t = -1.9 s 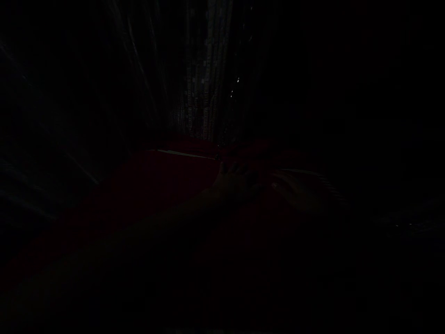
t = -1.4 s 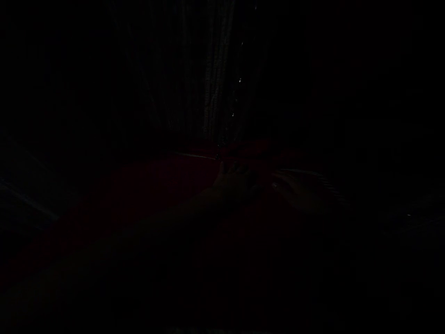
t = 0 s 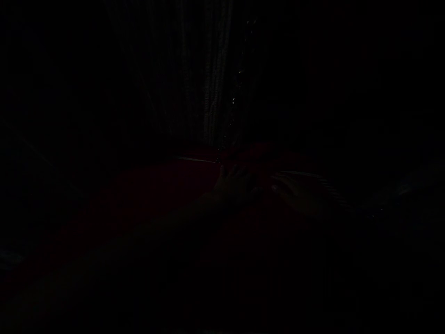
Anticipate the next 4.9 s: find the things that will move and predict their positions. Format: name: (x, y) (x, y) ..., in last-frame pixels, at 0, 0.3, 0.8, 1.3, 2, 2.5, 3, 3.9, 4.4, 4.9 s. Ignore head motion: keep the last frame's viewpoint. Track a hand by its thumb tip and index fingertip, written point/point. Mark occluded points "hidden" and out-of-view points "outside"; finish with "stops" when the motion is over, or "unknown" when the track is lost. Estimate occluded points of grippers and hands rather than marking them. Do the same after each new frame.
right hand: (274, 186)/(271, 178) (274, 185)/(271, 178) (274, 185)/(272, 177) (274, 186)/(271, 178) (276, 185)/(271, 175) (292, 186)/(285, 181) (291, 185)/(286, 175) (283, 184)/(280, 175) (288, 183)/(284, 175) (290, 182)/(287, 174)

